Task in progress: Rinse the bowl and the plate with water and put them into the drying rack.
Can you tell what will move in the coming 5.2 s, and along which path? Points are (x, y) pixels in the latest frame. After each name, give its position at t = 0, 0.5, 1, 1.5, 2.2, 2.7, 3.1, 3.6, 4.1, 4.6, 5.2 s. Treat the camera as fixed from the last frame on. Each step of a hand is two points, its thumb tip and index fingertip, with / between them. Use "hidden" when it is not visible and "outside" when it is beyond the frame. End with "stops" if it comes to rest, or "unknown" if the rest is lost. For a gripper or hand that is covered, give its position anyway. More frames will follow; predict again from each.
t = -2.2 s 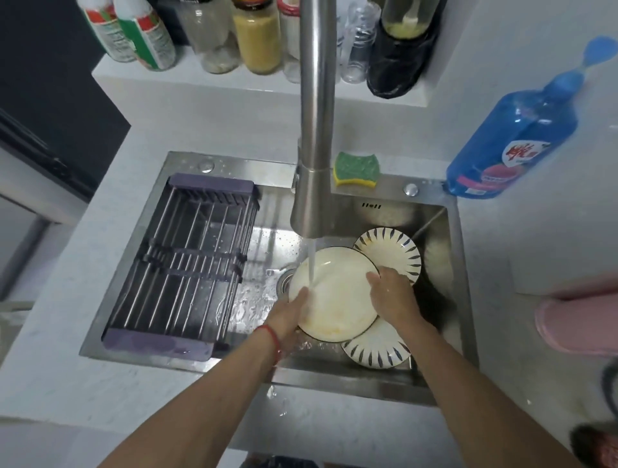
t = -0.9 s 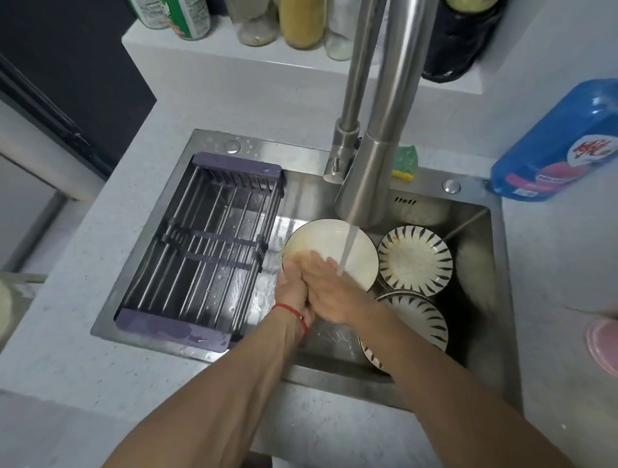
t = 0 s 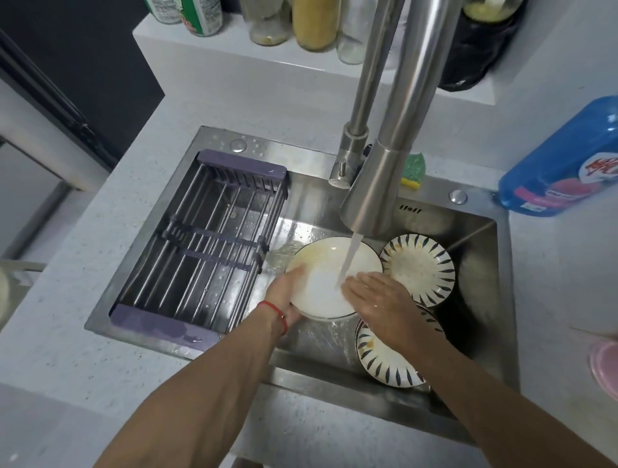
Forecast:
white plate with dark rim: (334, 278) (345, 272) (319, 277) (333, 268) (331, 276) (346, 275) (332, 272) (344, 254) (332, 253) (329, 269) (357, 265)
left hand: (306, 267)/(307, 271) (318, 252)/(318, 257) (323, 280)/(306, 279) (338, 271)/(335, 269) (321, 244)/(310, 239) (320, 255)/(314, 263) (299, 253)/(311, 266) (299, 238)/(329, 259) (285, 237)/(303, 252) (286, 249)/(298, 272) (357, 242)/(340, 227)
right hand: (359, 291)/(348, 284) (340, 265)/(354, 264) (327, 278)/(348, 270) (327, 233)/(328, 241) (369, 263)/(357, 268) (356, 262)/(358, 267) (318, 299)/(327, 292) (320, 284)/(308, 268) (342, 302)/(337, 303) (323, 322)/(313, 299) (343, 264)/(345, 258)

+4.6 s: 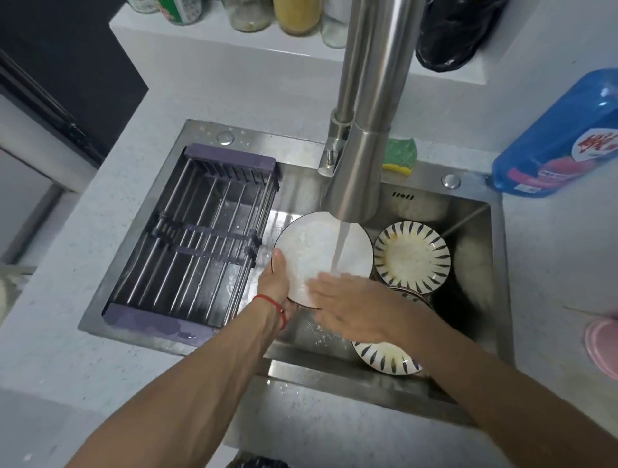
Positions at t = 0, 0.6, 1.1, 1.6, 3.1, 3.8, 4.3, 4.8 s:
white plate with dark rim: (323, 260) (349, 255) (327, 272) (329, 272) (332, 267) (340, 253) (286, 216) (212, 187)
left hand: (279, 242)/(293, 264) (349, 232)/(332, 217) (324, 257)/(305, 256) (334, 274)/(331, 265) (336, 271)/(338, 255) (286, 225)/(304, 255) (270, 165)/(278, 195) (173, 180)/(180, 187)
right hand: (317, 313)/(307, 290) (335, 254)/(337, 248) (354, 257)/(348, 264) (325, 237)/(334, 237) (331, 231)/(353, 238) (311, 259)/(322, 225) (283, 235)/(283, 230) (238, 186)/(236, 189)

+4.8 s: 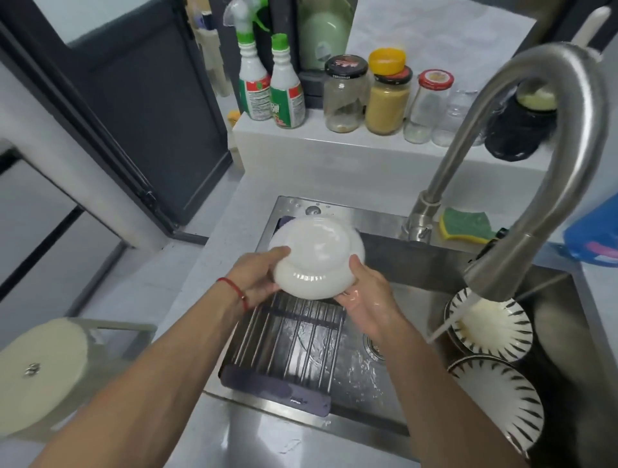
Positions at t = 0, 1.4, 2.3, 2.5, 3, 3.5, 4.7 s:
white plate with dark rim: (317, 257) (272, 260) stops
white bowl with blue stripes: (492, 405) (492, 405) (482, 377) (444, 347) (405, 314) (408, 321) (408, 326)
left hand: (290, 252)/(289, 257) (390, 359)/(395, 336) (414, 364)/(411, 373) (398, 321)/(418, 342) (361, 298)/(379, 307) (368, 305)/(381, 311) (404, 318)/(386, 320)
right hand: (348, 258)/(339, 259) (510, 413)/(493, 371) (513, 347)/(508, 341) (482, 341)/(476, 340) (406, 342)/(386, 323) (438, 359)/(423, 323) (431, 315)/(440, 317)

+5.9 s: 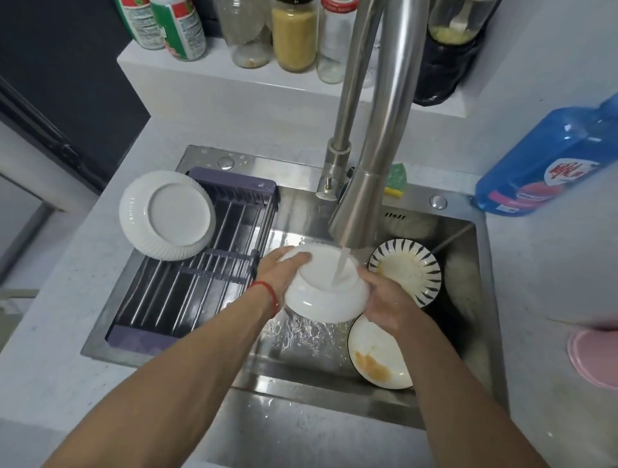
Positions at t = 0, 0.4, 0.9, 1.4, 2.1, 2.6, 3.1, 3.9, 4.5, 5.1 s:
white bowl with blue stripes: (325, 283) (335, 289) (327, 299) (333, 288) (327, 278) (333, 262) (325, 281) (209, 228) (176, 215) (178, 216)
left hand: (310, 255)/(298, 251) (324, 262)/(310, 251) (314, 254)/(313, 279) (293, 267)/(316, 275) (294, 253)/(307, 279) (335, 244)/(319, 240) (324, 269)/(306, 258) (205, 215)/(185, 201) (186, 201)/(154, 182) (309, 326)/(315, 306)
right hand: (355, 267)/(345, 268) (343, 269)/(349, 266) (329, 276)/(336, 274) (329, 284)/(336, 257) (343, 333)/(323, 308) (335, 283)/(330, 291) (361, 276)/(350, 276) (342, 275)/(319, 276) (362, 300)/(356, 309) (407, 345)/(391, 313)

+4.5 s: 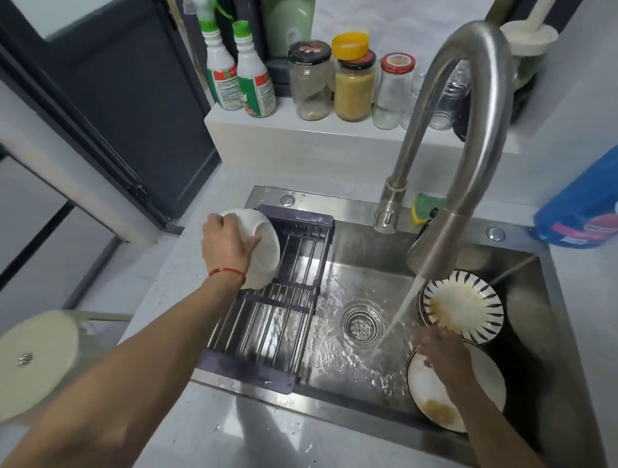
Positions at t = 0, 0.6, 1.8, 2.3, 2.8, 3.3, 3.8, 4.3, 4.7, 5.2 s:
white plate with dark rim: (456, 385) (456, 385) (392, 329) (389, 310) (380, 310) (369, 306) (384, 319) (383, 340) (387, 325) (384, 295)
left hand: (259, 235)/(232, 220) (373, 357)/(379, 336) (349, 303)/(354, 314) (345, 295)/(355, 300) (343, 306)/(356, 309) (372, 290)/(363, 297) (371, 298)/(362, 312) (389, 321)/(383, 310) (394, 321)/(375, 299) (381, 289)/(411, 303)
right hand: (423, 332)/(418, 342) (473, 383)/(452, 348) (376, 326)/(394, 299) (366, 320)/(360, 289) (359, 337)/(343, 314) (391, 336)/(387, 333) (423, 316)/(417, 317) (371, 279)/(363, 287) (411, 282)/(400, 298) (391, 303)/(393, 302)

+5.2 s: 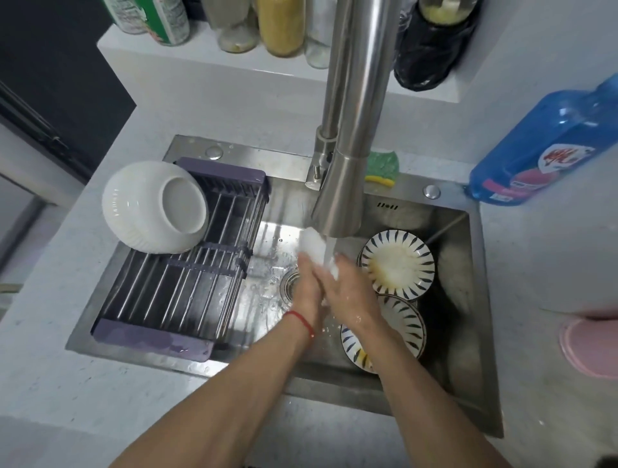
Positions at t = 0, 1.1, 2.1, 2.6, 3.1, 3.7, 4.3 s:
white plate with dark rim: (317, 256) (311, 265) (329, 278) (286, 288) (314, 284) (179, 205) (166, 209)
left hand: (309, 249)/(341, 262) (276, 260)/(301, 267) (311, 246)/(300, 261) (301, 269)/(301, 264) (321, 283)/(310, 259) (181, 199)/(160, 183) (162, 213)/(145, 179)
right hand: (316, 264)/(321, 262) (319, 318)/(308, 302) (336, 284)/(339, 272) (290, 230)/(302, 226) (336, 239)/(330, 247) (320, 290)/(310, 296) (385, 326)/(386, 290)

